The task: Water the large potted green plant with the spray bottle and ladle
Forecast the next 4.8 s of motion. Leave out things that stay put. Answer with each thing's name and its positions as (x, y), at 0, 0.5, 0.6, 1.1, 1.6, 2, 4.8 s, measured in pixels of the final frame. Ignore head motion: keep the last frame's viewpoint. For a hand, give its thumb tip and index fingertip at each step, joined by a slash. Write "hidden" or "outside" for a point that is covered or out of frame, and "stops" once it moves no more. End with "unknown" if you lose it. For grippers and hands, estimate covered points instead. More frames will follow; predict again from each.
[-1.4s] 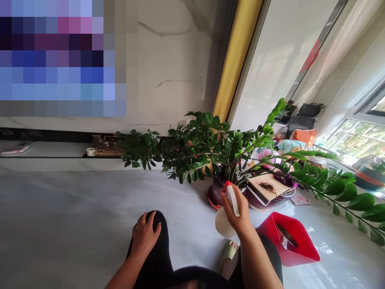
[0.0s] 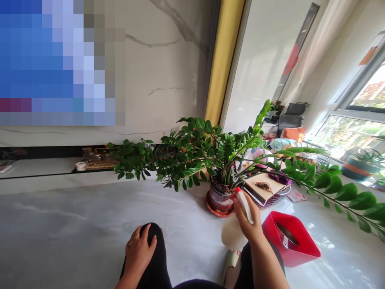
white spray bottle with red nozzle: (235, 225) (250, 219) (251, 217) (259, 221) (257, 237) (248, 230) (249, 217)
left hand: (150, 234)/(148, 225) (154, 230)/(150, 222) (154, 230)/(151, 222) (159, 228)/(155, 220) stops
right hand: (235, 199)/(232, 196) (254, 193)/(252, 188) (256, 193)/(253, 187) (265, 194)/(265, 190) (258, 202)/(254, 202) (249, 199)/(245, 200) (262, 200)/(258, 202)

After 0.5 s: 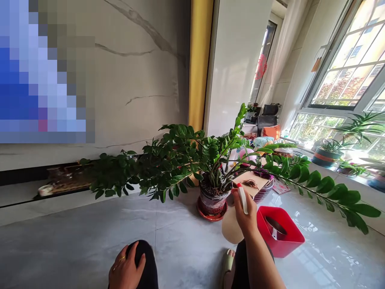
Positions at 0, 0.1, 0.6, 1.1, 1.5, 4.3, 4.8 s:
white spray bottle with red nozzle: (234, 219) (235, 218) (243, 220) (243, 236) (235, 231) (237, 217) (228, 223)
left hand: (138, 252)/(135, 243) (139, 251)/(135, 243) (144, 247)/(140, 239) stops
right hand: (235, 193)/(234, 188) (237, 193)/(235, 188) (246, 193)/(246, 188) (240, 201)/(237, 202) (233, 200)/(230, 202) (248, 198)/(244, 201) (223, 202)/(223, 207)

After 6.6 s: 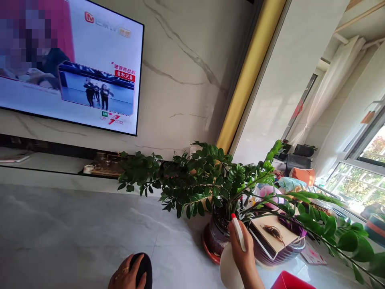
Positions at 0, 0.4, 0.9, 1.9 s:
white spray bottle with red nozzle: (232, 258) (222, 253) (217, 264) (203, 280)
left hand: (141, 270)/(142, 256) (139, 272)/(142, 257) (136, 277)/(141, 259) (133, 283)/(138, 261)
right hand: (230, 226)/(229, 222) (222, 221)/(221, 218) (211, 238)/(211, 229) (209, 237)/(209, 233)

